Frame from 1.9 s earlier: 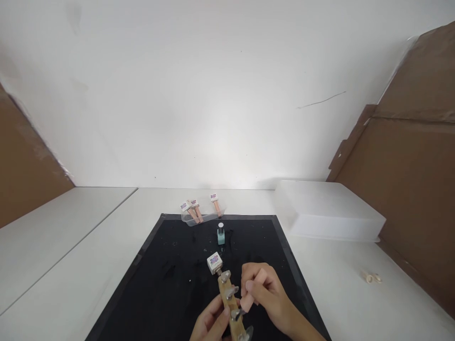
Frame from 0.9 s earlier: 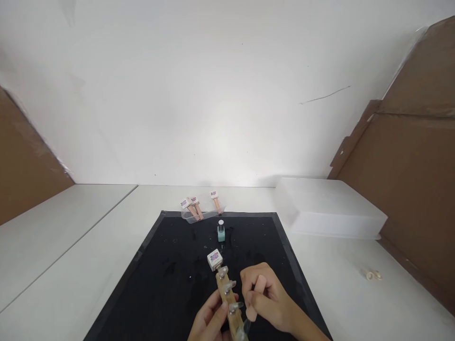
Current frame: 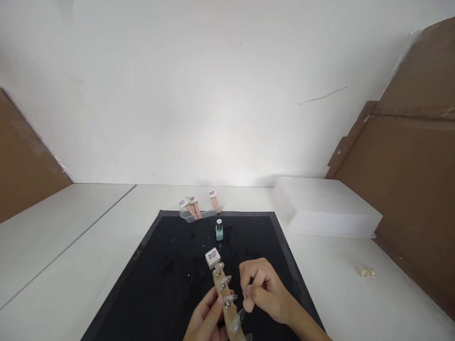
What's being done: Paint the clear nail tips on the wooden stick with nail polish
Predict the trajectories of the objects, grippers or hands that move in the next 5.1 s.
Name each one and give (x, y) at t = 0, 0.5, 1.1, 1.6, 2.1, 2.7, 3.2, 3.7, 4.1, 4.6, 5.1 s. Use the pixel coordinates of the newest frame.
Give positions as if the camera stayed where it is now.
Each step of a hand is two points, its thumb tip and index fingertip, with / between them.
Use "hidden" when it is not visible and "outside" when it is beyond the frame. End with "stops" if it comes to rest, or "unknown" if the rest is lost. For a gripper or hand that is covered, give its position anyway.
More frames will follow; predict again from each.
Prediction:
nail polish brush with pink cap: (252, 296) (250, 304) (253, 289) (250, 298) (251, 288) (249, 285) (252, 294) (250, 279) (251, 299) (249, 288) (250, 306)
right hand: (244, 287)/(252, 306) (240, 294)/(246, 316) (247, 278)/(250, 297) (241, 284)/(245, 306) (245, 275)/(247, 293) (242, 273)/(245, 287) (242, 278)/(247, 300) (243, 264)/(247, 284) (239, 283)/(246, 307) (240, 271)/(245, 291) (237, 289)/(248, 313)

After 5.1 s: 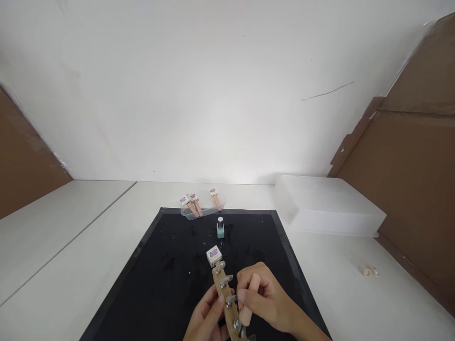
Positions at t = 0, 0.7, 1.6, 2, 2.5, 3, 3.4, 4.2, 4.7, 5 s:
nail polish brush with pink cap: (248, 307) (250, 304) (248, 296) (250, 287) (247, 292) (251, 300) (249, 288) (249, 287) (248, 301) (250, 285)
right hand: (235, 289)/(246, 313) (237, 285)/(247, 309) (236, 279)/(243, 300) (239, 267)/(246, 290) (236, 274)/(245, 295) (236, 281)/(246, 305) (237, 267)/(249, 292) (239, 267)/(251, 292) (236, 283)/(244, 304) (241, 265)/(253, 291)

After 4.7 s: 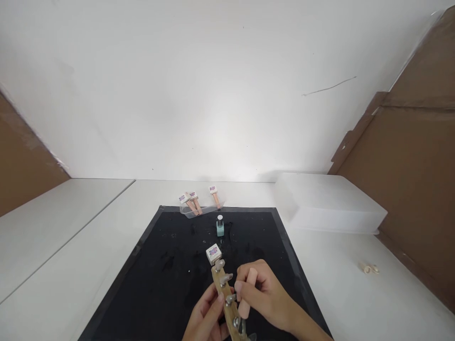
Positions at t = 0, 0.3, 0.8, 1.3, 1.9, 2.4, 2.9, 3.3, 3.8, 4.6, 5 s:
nail polish brush with pink cap: (247, 299) (249, 283) (246, 298) (250, 294) (251, 278) (247, 299) (249, 300) (248, 288) (248, 297) (249, 297) (253, 290)
right hand: (235, 281)/(242, 302) (240, 263)/(252, 289) (234, 280)/(242, 300) (238, 273)/(247, 296) (241, 258)/(254, 284) (234, 279)/(242, 303) (235, 277)/(244, 302) (237, 267)/(246, 294) (235, 276)/(242, 301) (238, 276)/(246, 302) (242, 269)/(250, 297)

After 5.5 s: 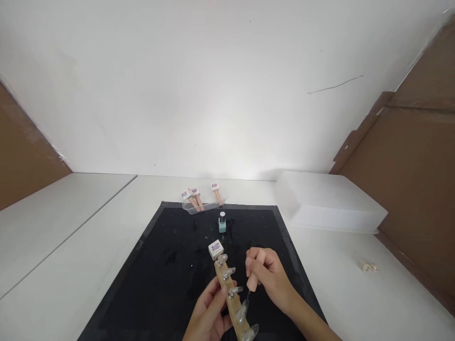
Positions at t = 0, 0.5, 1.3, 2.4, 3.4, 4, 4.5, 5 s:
nail polish brush with pink cap: (255, 276) (253, 283) (254, 280) (255, 281) (254, 279) (256, 274) (252, 285) (255, 276)
right hand: (245, 259)/(252, 280) (242, 264)/(250, 289) (242, 259)/(250, 282) (243, 260)/(253, 285) (243, 258)/(255, 284) (245, 250)/(262, 276) (242, 264)/(247, 289) (242, 255)/(262, 280)

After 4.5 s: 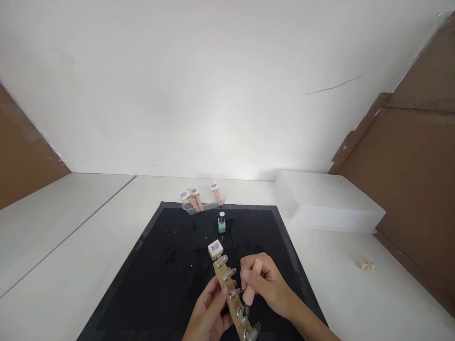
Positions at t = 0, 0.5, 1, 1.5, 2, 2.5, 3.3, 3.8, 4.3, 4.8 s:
nail polish brush with pink cap: (251, 288) (254, 279) (249, 288) (253, 277) (253, 287) (253, 278) (252, 277) (252, 284) (254, 279) (255, 272)
right hand: (241, 267)/(246, 292) (241, 258)/(260, 283) (238, 266)/(246, 291) (243, 255)/(260, 278) (242, 264)/(249, 289) (243, 257)/(255, 282) (242, 255)/(253, 280) (240, 262)/(250, 286) (243, 257)/(249, 280) (243, 252)/(251, 274)

